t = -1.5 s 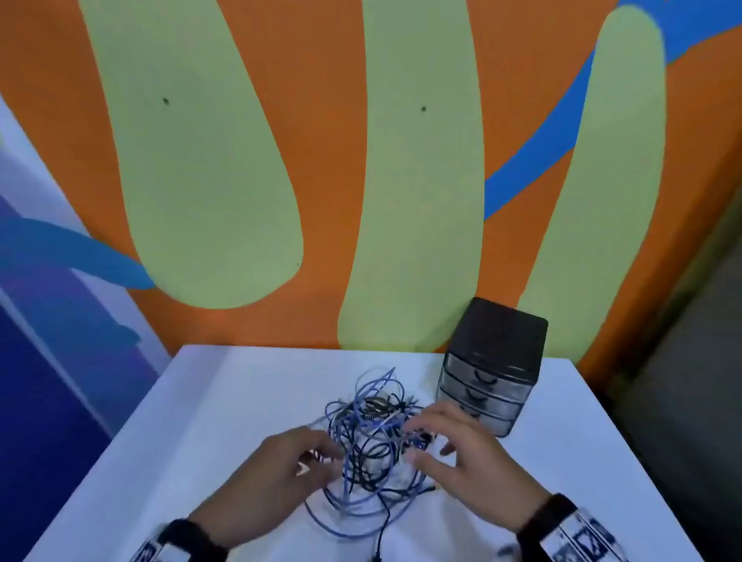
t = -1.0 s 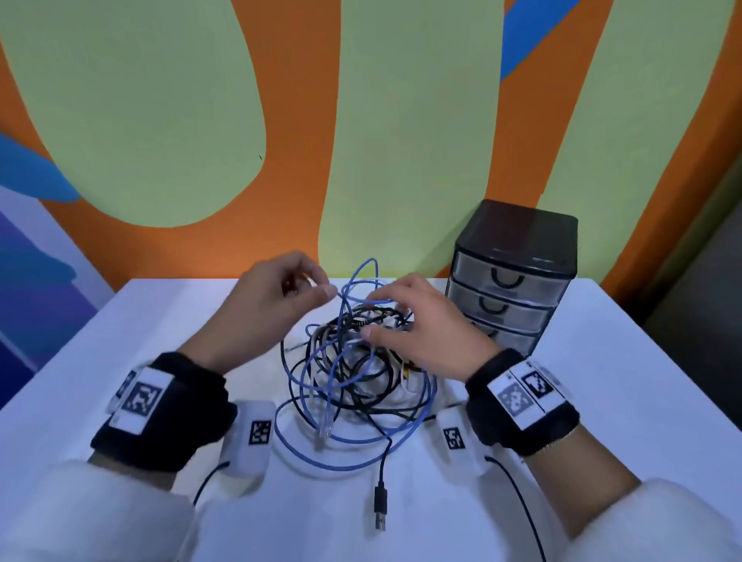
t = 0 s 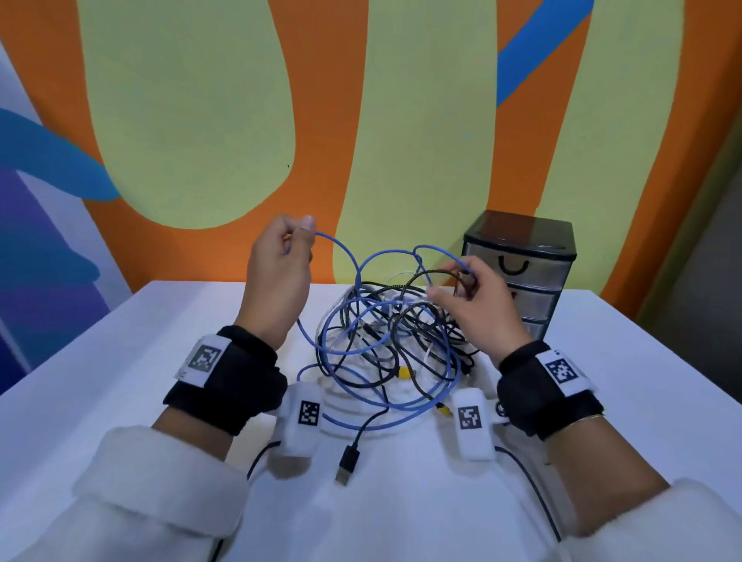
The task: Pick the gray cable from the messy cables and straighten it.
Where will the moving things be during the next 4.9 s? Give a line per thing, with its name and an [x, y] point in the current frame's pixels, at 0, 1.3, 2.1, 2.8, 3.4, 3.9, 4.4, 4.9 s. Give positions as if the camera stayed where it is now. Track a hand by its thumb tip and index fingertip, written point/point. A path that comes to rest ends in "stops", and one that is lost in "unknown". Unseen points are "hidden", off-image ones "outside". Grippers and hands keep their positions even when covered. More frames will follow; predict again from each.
tangle of blue, black and white cables: [385, 342] [373, 351] [386, 347] [378, 359] [379, 359] [378, 355] [374, 364] [383, 373]
left hand: [307, 217]/[309, 248] [359, 239]/[364, 252] [131, 221]/[161, 240] [352, 247]/[374, 231] [394, 288]/[375, 287] [315, 203]/[324, 227] [294, 245]/[306, 253] [401, 329]/[384, 319]
right hand: [430, 285]/[439, 274] [386, 292]/[381, 292] [480, 288]/[449, 263] [403, 290]/[434, 242] [397, 308]/[448, 235] [419, 329]/[397, 290] [413, 316]/[403, 278] [428, 306]/[437, 304]

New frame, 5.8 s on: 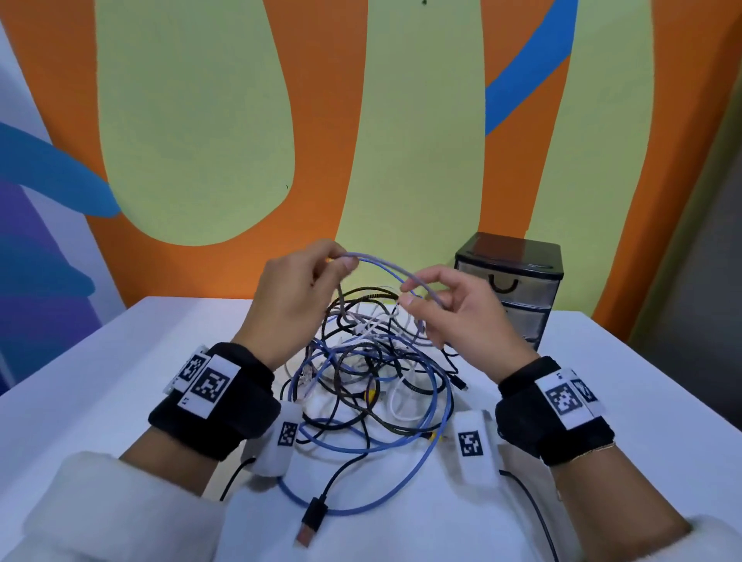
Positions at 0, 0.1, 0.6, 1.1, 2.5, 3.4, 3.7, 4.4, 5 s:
gray cable: [385, 263] [379, 250] [386, 220] [393, 262] [371, 249] [391, 296] [360, 265] [367, 247] [354, 286]
tangle of blue, black and white cables: [371, 377] [371, 377] [374, 369] [370, 382] [376, 380] [382, 379] [381, 362] [373, 366] [371, 362]
left hand: [351, 259]/[353, 273] [332, 244]/[335, 259] [328, 262]/[328, 274] [374, 254]/[375, 261] [388, 253]/[396, 272] [404, 302]/[405, 292] [363, 265]/[360, 279] [344, 241]/[350, 251] [333, 301]/[313, 326]
right hand: [407, 296]/[407, 290] [424, 284]/[418, 285] [444, 257]/[437, 273] [388, 296]/[392, 303] [375, 331]/[377, 301] [393, 299]/[388, 281] [467, 270]/[461, 244] [385, 306]/[376, 294] [412, 306]/[403, 304]

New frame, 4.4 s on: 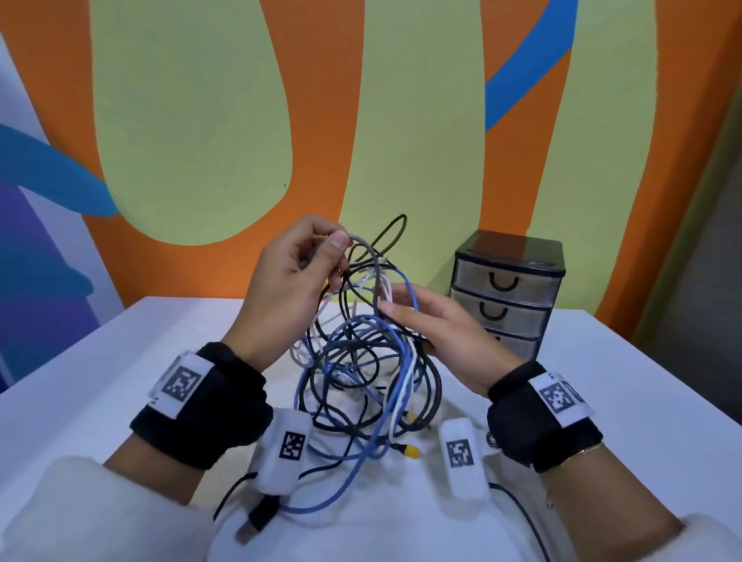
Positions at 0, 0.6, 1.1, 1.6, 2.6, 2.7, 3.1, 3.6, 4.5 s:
gray cable: [364, 245] [352, 285] [344, 267] [367, 265] [350, 245] [352, 230] [364, 291] [382, 314] [388, 320]
tangle of blue, black and white cables: [369, 365] [368, 362] [376, 356] [362, 383] [362, 383] [362, 383] [362, 383] [369, 387] [357, 386]
left hand: [341, 238]/[346, 249] [330, 299]/[310, 325] [329, 320]/[322, 323] [357, 252]/[355, 265] [277, 282]/[287, 262] [296, 271]/[314, 226] [370, 339]/[368, 329] [361, 285]/[342, 308] [355, 304]/[384, 297]
right hand: [383, 305]/[374, 292] [411, 305]/[402, 302] [431, 289]/[431, 283] [352, 312]/[353, 256] [428, 269]/[419, 263] [426, 265]/[415, 257] [404, 299]/[399, 291] [415, 347]/[423, 348] [400, 293]/[385, 280]

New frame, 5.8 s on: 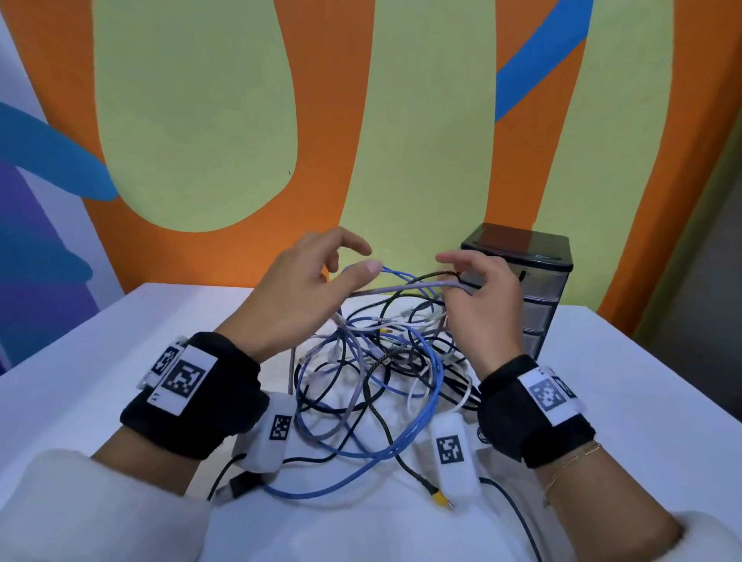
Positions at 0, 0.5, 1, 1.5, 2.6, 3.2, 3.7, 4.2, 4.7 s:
gray cable: [394, 289] [347, 196] [347, 244] [371, 286] [323, 216] [387, 329] [399, 317] [378, 253] [396, 276]
tangle of blue, black and white cables: [377, 365] [390, 352] [384, 358] [377, 362] [386, 354] [385, 384] [389, 369] [389, 363] [383, 376]
left hand: [377, 269]/[374, 266] [253, 158]/[270, 204] [256, 253]/[270, 248] [407, 290]/[409, 270] [251, 183]/[265, 196] [419, 345]/[392, 338] [390, 311]/[406, 322] [344, 247]/[364, 258] [377, 277]/[393, 283]
right hand: [449, 280]/[435, 254] [450, 275]/[448, 240] [437, 275]/[425, 261] [399, 294]/[376, 280] [411, 325]/[403, 285] [393, 331]/[395, 297] [422, 316]/[391, 281] [395, 315]/[415, 280] [376, 315]/[385, 291]

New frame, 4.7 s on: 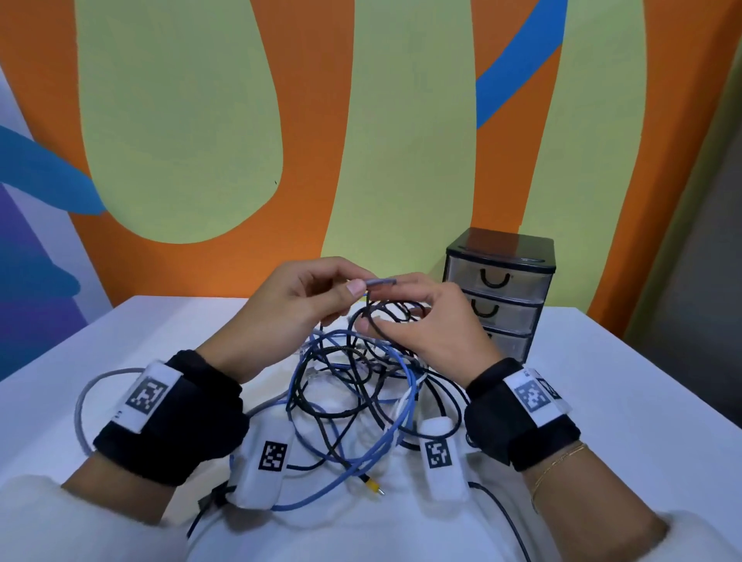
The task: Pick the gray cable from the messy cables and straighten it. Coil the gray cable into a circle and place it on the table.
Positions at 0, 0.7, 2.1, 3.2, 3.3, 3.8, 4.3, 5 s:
gray cable: [378, 282] [341, 225] [318, 220] [364, 275] [320, 274] [312, 235] [333, 204] [342, 217]
tangle of blue, black and white cables: [362, 382] [365, 374] [354, 383] [340, 384] stops
left hand: [358, 283]/[375, 288] [297, 234]/[313, 230] [262, 208]/[282, 212] [337, 270]/[345, 258] [351, 286]/[353, 278] [261, 228]/[270, 229] [288, 239]/[306, 241] [295, 246]/[309, 236]
right hand: [359, 321]/[368, 297] [383, 291]/[370, 278] [370, 299]/[381, 325] [373, 235]/[368, 233] [340, 238]/[327, 275] [366, 240]/[348, 282] [386, 205]/[346, 212] [392, 233]/[358, 234]

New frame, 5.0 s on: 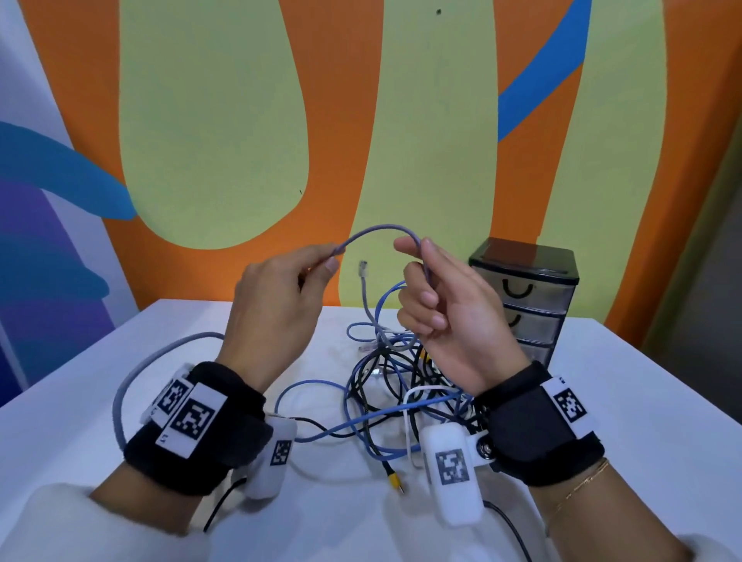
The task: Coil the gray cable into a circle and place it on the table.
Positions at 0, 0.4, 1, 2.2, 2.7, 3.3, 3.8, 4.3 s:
gray cable: [377, 228] [410, 285] [377, 331] [396, 308] [369, 365] [384, 264] [361, 257] [378, 270]
left hand: [331, 255]/[342, 245] [402, 344]/[391, 349] [375, 342]/[356, 336] [373, 369]/[366, 380] [235, 214]/[236, 230] [328, 292]/[319, 303] [246, 213]/[261, 219] [377, 278]/[368, 239]
right hand: [425, 244]/[393, 244] [421, 251]/[406, 228] [402, 281]/[382, 266] [393, 268]/[378, 251] [376, 319]/[396, 355] [440, 251]/[436, 285] [404, 262]/[425, 301] [413, 248]/[419, 289]

